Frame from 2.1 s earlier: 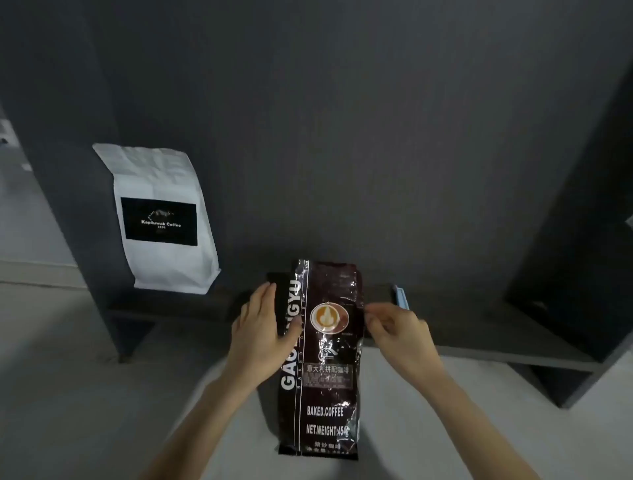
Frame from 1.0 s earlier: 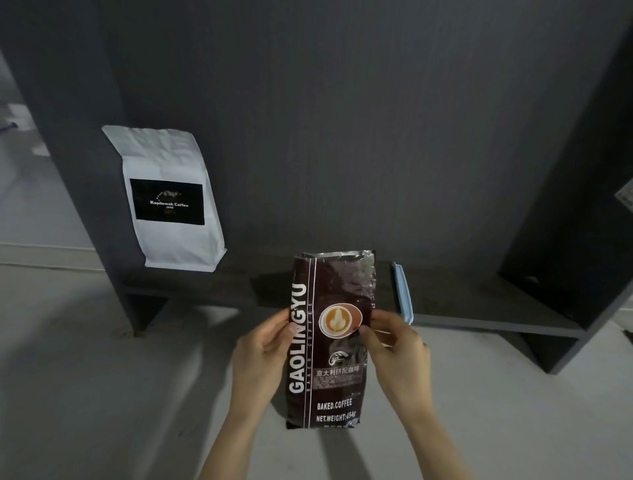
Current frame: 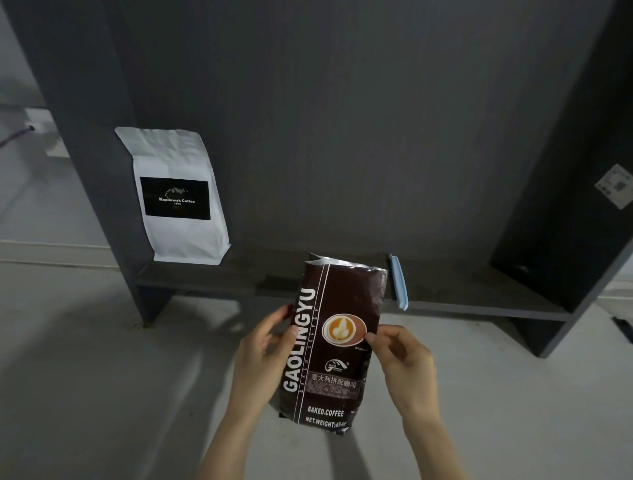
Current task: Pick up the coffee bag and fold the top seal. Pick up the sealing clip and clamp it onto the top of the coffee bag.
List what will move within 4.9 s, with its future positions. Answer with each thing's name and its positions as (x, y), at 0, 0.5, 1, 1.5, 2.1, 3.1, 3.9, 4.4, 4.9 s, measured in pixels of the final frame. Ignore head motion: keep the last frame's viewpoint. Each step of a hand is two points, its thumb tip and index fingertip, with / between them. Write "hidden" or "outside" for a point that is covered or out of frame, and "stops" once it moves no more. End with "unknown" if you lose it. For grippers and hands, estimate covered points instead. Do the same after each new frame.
dark brown coffee bag: (333, 344) (331, 359) (327, 376) (329, 377) (326, 376) (333, 373) (334, 363) stops
light blue sealing clip: (399, 281) (399, 281) (399, 281) (399, 281) (399, 281) (399, 281) (398, 279) (393, 279) (369, 300)
left hand: (307, 324)/(299, 302) (291, 328)/(295, 317) (279, 338)/(300, 330) (302, 335)/(312, 321) (299, 350)/(301, 320) (307, 340)/(312, 330) (308, 332)/(312, 323) (308, 334)/(314, 326) (308, 340)/(302, 323)
right hand: (365, 334)/(368, 336) (365, 339)/(371, 318) (380, 351)/(363, 336) (365, 348)/(363, 320) (355, 353)/(359, 342) (367, 341)/(367, 332) (394, 292)/(411, 286) (409, 293)/(413, 287) (399, 322)/(397, 309)

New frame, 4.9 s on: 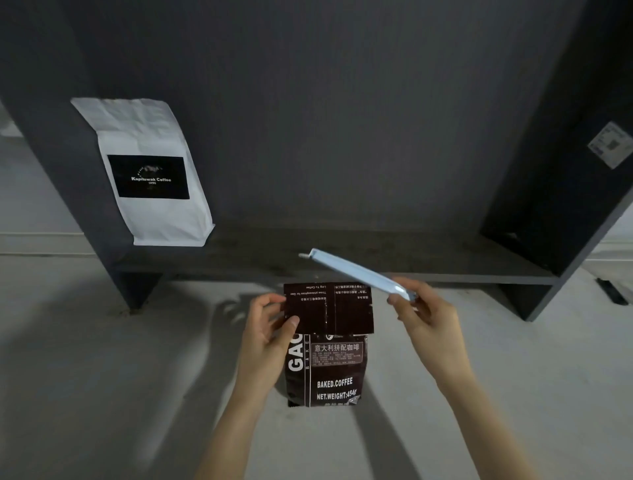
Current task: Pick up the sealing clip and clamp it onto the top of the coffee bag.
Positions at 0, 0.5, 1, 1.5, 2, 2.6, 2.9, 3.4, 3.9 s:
light blue sealing clip: (359, 274) (350, 317) (353, 334) (350, 339) (355, 340) (378, 296) (343, 303) (335, 302) (332, 309)
left hand: (298, 317)/(290, 301) (299, 313)/(306, 308) (294, 308)/(307, 316) (282, 305)/(300, 313) (291, 303)/(304, 320) (297, 327)/(294, 295) (295, 328)/(292, 295) (294, 329)/(290, 292) (294, 313)/(292, 288)
right hand: (390, 295)/(388, 281) (383, 334)/(377, 321) (364, 339)/(365, 321) (363, 356)/(353, 333) (391, 358)/(378, 351) (411, 305)/(406, 295) (373, 302)/(370, 283) (365, 299)/(365, 288) (364, 308)/(363, 297)

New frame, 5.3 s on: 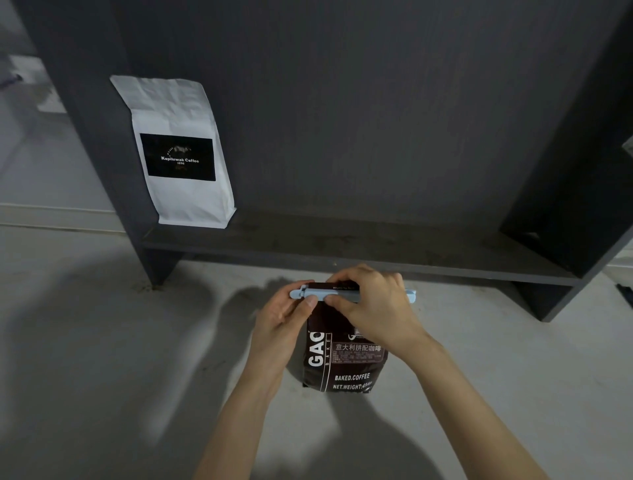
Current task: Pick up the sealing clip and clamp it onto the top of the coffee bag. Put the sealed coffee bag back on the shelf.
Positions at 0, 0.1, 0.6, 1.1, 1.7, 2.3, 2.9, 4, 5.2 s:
dark brown coffee bag: (345, 340) (345, 340) (346, 341) (347, 341) (347, 346) (345, 348) (349, 340) (333, 310) (267, 182)
light blue sealing clip: (352, 295) (353, 296) (353, 295) (355, 298) (356, 306) (357, 306) (356, 298) (334, 254) (266, 134)
left hand: (314, 296)/(319, 283) (314, 296)/(317, 284) (317, 297)/(319, 288) (316, 300)/(320, 287) (318, 309)/(314, 299) (318, 307)/(314, 299) (316, 309)/(316, 289) (299, 326)/(301, 297) (236, 190)/(240, 179)
right hand: (325, 286)/(325, 272) (325, 286)/(326, 272) (327, 286)/(328, 271) (326, 288)/(325, 273) (326, 297)/(317, 281) (328, 300)/(318, 284) (375, 292)/(380, 256) (363, 320)/(357, 296) (291, 194)/(291, 178)

